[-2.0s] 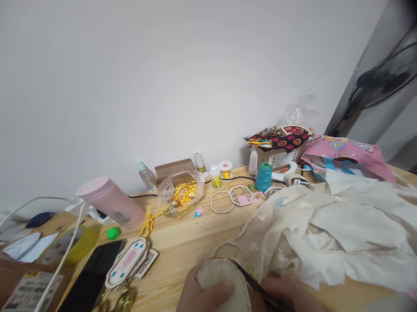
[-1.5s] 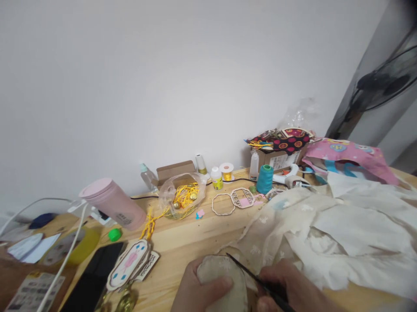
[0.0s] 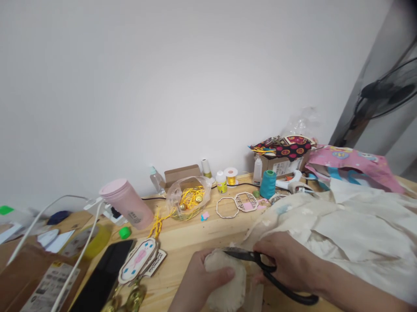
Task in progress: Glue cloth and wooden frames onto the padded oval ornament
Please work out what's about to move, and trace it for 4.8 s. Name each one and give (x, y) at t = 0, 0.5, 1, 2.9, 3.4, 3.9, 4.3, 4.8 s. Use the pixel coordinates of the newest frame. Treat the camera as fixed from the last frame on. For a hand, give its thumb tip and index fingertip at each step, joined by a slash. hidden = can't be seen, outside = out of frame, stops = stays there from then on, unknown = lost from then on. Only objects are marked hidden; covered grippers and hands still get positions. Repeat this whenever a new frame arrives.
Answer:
padded cream oval ornament: (225, 279) (210, 259) (206, 271) hidden (223, 215) (233, 227) (237, 233) (241, 229)
black scissors: (261, 262) (240, 239) hidden (216, 254) stops
left hand: (236, 270)/(234, 261) (211, 257)/(217, 258) (202, 282)/(217, 274) unknown
right hand: (253, 278)/(263, 267) (243, 243)/(242, 241) (203, 254)/(203, 260) (265, 210)/(252, 201) (259, 195)/(253, 185) (239, 215)/(242, 218) (239, 224)/(244, 225) (243, 221)/(239, 215)

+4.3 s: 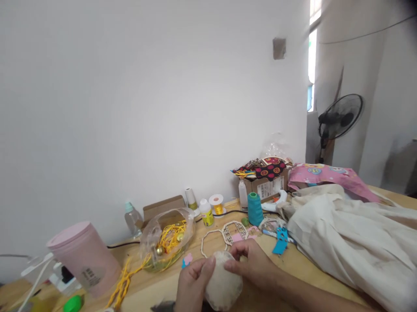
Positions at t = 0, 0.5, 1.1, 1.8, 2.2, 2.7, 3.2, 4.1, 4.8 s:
padded cream oval ornament: (223, 281) (226, 272) (229, 283) (228, 282) (229, 282) (229, 271) (229, 270) (231, 283) (228, 287)
left hand: (218, 258)/(224, 268) (224, 261)/(222, 254) (227, 266)/(228, 257) (224, 261)/(223, 262) (221, 257)/(224, 258) (206, 251)/(209, 253) (204, 249)/(212, 255) (222, 261)/(226, 259) (218, 261)/(221, 265)
right hand: (224, 266)/(231, 267) (228, 260)/(224, 252) (227, 260)/(230, 266) (224, 261)/(226, 267) (225, 258)/(226, 263) (229, 247)/(226, 250) (229, 246)/(227, 249) (225, 256)/(228, 261) (225, 264)/(239, 277)

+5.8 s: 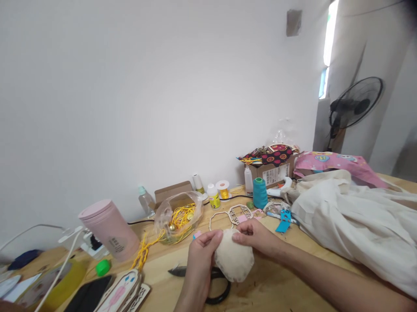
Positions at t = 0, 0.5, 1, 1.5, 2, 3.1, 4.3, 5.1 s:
padded cream oval ornament: (234, 256) (226, 237) (228, 232) (227, 231) (228, 233) (225, 264) (251, 274) (251, 274)
wooden lattice frame: (240, 215) (240, 215) (240, 215) (240, 215) (240, 215) (240, 215) (235, 211) (227, 236)
left hand: (224, 232)/(225, 233) (222, 230)/(223, 226) (214, 232)/(213, 214) (220, 234)/(212, 212) (222, 235)/(214, 215) (227, 230)/(232, 231) (216, 226)/(216, 240) (231, 232)/(237, 231)
right hand: (232, 238)/(242, 246) (234, 239)/(235, 241) (241, 224)/(234, 232) (238, 215)/(233, 211) (235, 220)/(234, 211) (235, 248)/(230, 230) (238, 218)/(238, 222) (233, 224)/(235, 230)

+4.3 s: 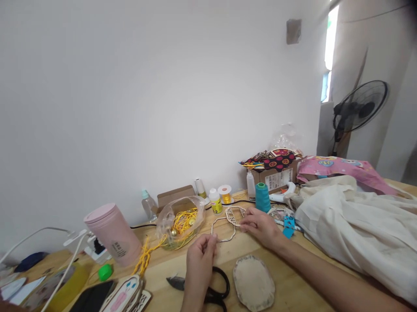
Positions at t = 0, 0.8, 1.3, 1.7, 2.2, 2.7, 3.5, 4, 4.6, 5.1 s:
wooden lattice frame: (237, 217) (229, 242) (236, 222) (235, 225) (230, 230) (235, 223) (232, 229) (228, 244) (236, 221) (232, 224)
left hand: (219, 232)/(218, 246) (234, 238)/(239, 237) (210, 229)/(211, 226) (230, 238)/(231, 250) (225, 239)/(227, 254) (226, 237)/(226, 240) (223, 239)/(223, 250) (223, 243)/(221, 248) (213, 232)/(211, 244) (226, 238)/(230, 239)
right hand: (241, 224)/(241, 228) (236, 230)/(238, 237) (244, 214)/(245, 226) (242, 217)/(245, 229) (237, 231)/(252, 245) (243, 217)/(250, 231) (241, 224)/(250, 239) (236, 249)/(236, 255) (244, 214)/(246, 230) (240, 220)/(245, 232)

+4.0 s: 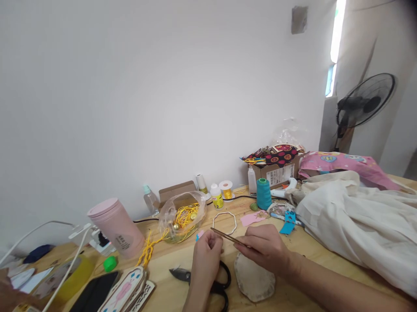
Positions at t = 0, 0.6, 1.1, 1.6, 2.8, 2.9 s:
wooden lattice frame: (229, 238) (237, 215) (234, 219) (237, 213) (204, 236) (200, 237)
left hand: (224, 237)/(223, 242) (214, 227)/(212, 238) (227, 232)/(231, 233) (208, 222)/(209, 239) (188, 222)/(208, 219) (185, 223)/(206, 219)
right hand: (237, 242)/(237, 249) (245, 208)/(247, 224) (241, 214)/(246, 226) (246, 206)/(250, 224) (223, 203)/(223, 196) (218, 203)/(219, 192)

